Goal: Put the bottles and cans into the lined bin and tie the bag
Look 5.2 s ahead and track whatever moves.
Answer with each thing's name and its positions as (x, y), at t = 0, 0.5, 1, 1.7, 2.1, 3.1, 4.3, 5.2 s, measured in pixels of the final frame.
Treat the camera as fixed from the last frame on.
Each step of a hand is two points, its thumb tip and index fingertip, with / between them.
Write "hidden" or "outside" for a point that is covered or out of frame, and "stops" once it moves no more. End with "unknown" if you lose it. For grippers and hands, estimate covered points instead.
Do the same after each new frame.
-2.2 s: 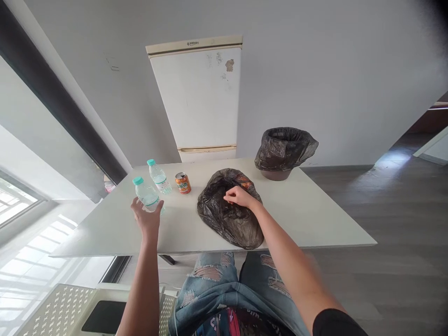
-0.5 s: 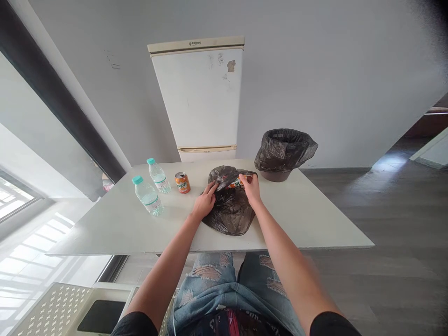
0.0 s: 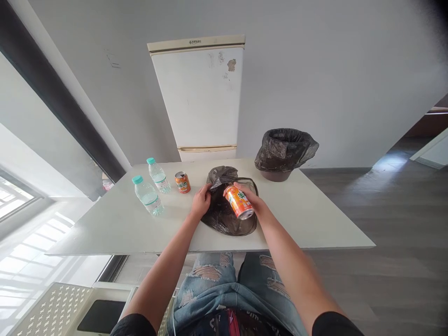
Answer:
orange soda can: (238, 202) (222, 195) (194, 181) (181, 196) stops
black plastic bag: (228, 207) (237, 213) (233, 208) (231, 209) (231, 208) (232, 207) (242, 231) (254, 179)
left hand: (210, 193)/(213, 186) (218, 201)/(223, 188) (197, 191)/(198, 180) (190, 201)/(178, 195) (196, 204)/(192, 198) (198, 206)/(200, 205) (187, 224)/(192, 226) (215, 215)/(216, 212)
right hand: (234, 182)/(226, 194) (229, 197)/(222, 181) (224, 189)/(226, 193) (223, 194)/(223, 196) (224, 196)/(223, 197) (247, 177)/(243, 176) (254, 184)/(254, 182) (267, 85)/(272, 85)

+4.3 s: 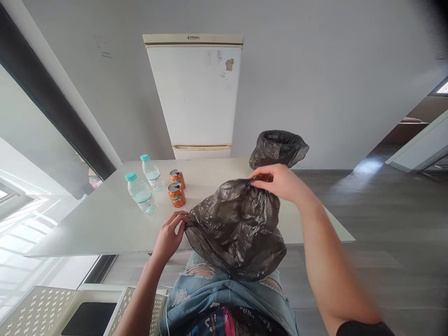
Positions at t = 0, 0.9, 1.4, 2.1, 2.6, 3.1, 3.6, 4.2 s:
black plastic bag: (237, 229) (250, 179) (240, 239) (243, 182) (244, 213) (230, 215) (227, 213) (252, 212)
left hand: (182, 222)/(187, 225) (211, 214)/(211, 210) (242, 190)/(207, 161) (206, 213)/(207, 209) (197, 222)/(200, 204) (289, 203)/(284, 190) (267, 200)/(264, 192) (238, 198)/(237, 192)
right hand: (250, 183)/(250, 181) (266, 89)/(270, 89) (214, 185)/(215, 177) (282, 137)/(295, 138) (288, 201)/(294, 205) (278, 210)/(280, 215) (275, 211)/(276, 214) (300, 209)/(301, 211)

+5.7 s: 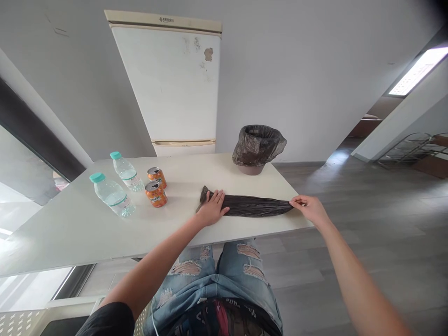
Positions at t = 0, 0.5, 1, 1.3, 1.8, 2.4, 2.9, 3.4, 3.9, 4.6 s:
black plastic bag: (245, 205) (238, 197) (232, 197) (241, 193) (236, 195) (217, 204) stops
left hand: (228, 208)/(226, 194) (212, 206)/(210, 194) (211, 208)/(209, 195) (212, 209)/(210, 200) (212, 209)/(209, 201) (201, 205)/(205, 198) (201, 201)/(207, 189) (214, 207)/(213, 194) (214, 207)/(212, 195) (203, 222)/(203, 217)
right hand: (288, 201)/(291, 204) (287, 187)/(286, 195) (263, 181)/(269, 185) (282, 174)/(277, 178) (260, 174)/(261, 167) (208, 202)/(207, 188) (221, 203)/(219, 193) (220, 203)/(219, 192) (221, 203)/(219, 192) (233, 212)/(231, 209)

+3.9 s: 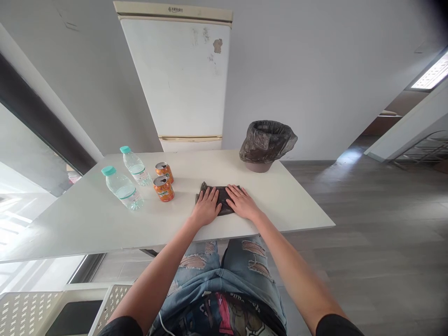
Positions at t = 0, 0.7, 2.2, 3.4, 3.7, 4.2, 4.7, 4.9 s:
black plastic bag: (222, 199) (221, 199) (224, 215) (218, 204) (218, 204) (215, 202) (213, 202) (217, 202)
left hand: (220, 204)/(218, 191) (209, 217)/(209, 213) (205, 208)/(207, 205) (209, 206)/(213, 197) (207, 205)/(207, 193) (231, 196)/(233, 184) (224, 191)/(228, 185) (223, 190)/(226, 185)
right hand: (227, 200)/(226, 189) (239, 209)/(238, 206) (243, 211)/(242, 213) (225, 211)/(226, 197) (227, 210)/(228, 197) (233, 212)/(230, 196) (230, 212)/(230, 197) (229, 212)/(231, 197)

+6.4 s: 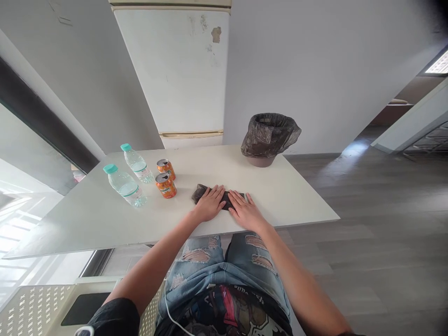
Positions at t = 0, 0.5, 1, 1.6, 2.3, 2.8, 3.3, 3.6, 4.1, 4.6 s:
black plastic bag: (224, 199) (221, 199) (224, 200) (222, 202) (221, 215) (221, 219) (220, 203) (220, 201) (222, 197) (220, 196)
left hand: (229, 203)/(229, 193) (216, 198)/(217, 188) (204, 191)/(209, 184) (202, 191)/(207, 189) (205, 234)/(215, 226) (205, 229)/(217, 221) (212, 207)/(212, 210) (210, 204)/(208, 203) (215, 201)/(216, 192) (226, 210)/(227, 193)
right hand: (230, 208)/(228, 194) (230, 208)/(228, 194) (247, 195)/(247, 190) (239, 205)/(237, 205) (239, 234)/(226, 225) (234, 232)/(227, 231) (233, 204)/(232, 210) (230, 200)/(230, 197) (233, 198)/(230, 189) (226, 196)/(218, 189)

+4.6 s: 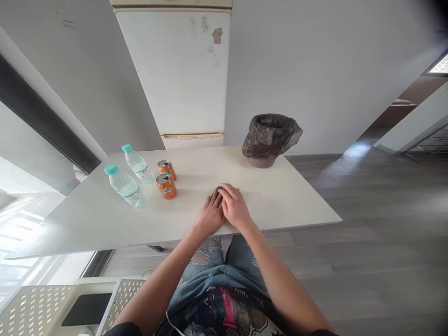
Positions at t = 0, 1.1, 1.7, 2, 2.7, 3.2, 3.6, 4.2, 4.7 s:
black plastic bag: (221, 198) (228, 202) (229, 202) (225, 197) (273, 191) (277, 192) (281, 193) (282, 196) (282, 196)
small bin with black liner: (270, 141) (270, 141) (270, 141) (270, 141) (270, 141) (270, 141) (270, 141) (266, 141) (250, 147)
left hand: (226, 211)/(227, 195) (237, 198)/(235, 186) (237, 195)/(236, 184) (214, 178)/(209, 191) (219, 196)/(205, 199) (217, 191)/(204, 195) (217, 191)/(204, 196) (207, 200)/(195, 200) (208, 204)/(197, 203)
right hand: (226, 198)/(218, 190) (248, 193)/(248, 185) (241, 196)/(238, 189) (225, 212)/(218, 203) (268, 200)/(264, 194) (271, 191)/(269, 186) (273, 191)/(272, 183) (266, 132)/(268, 122) (250, 134)/(247, 131)

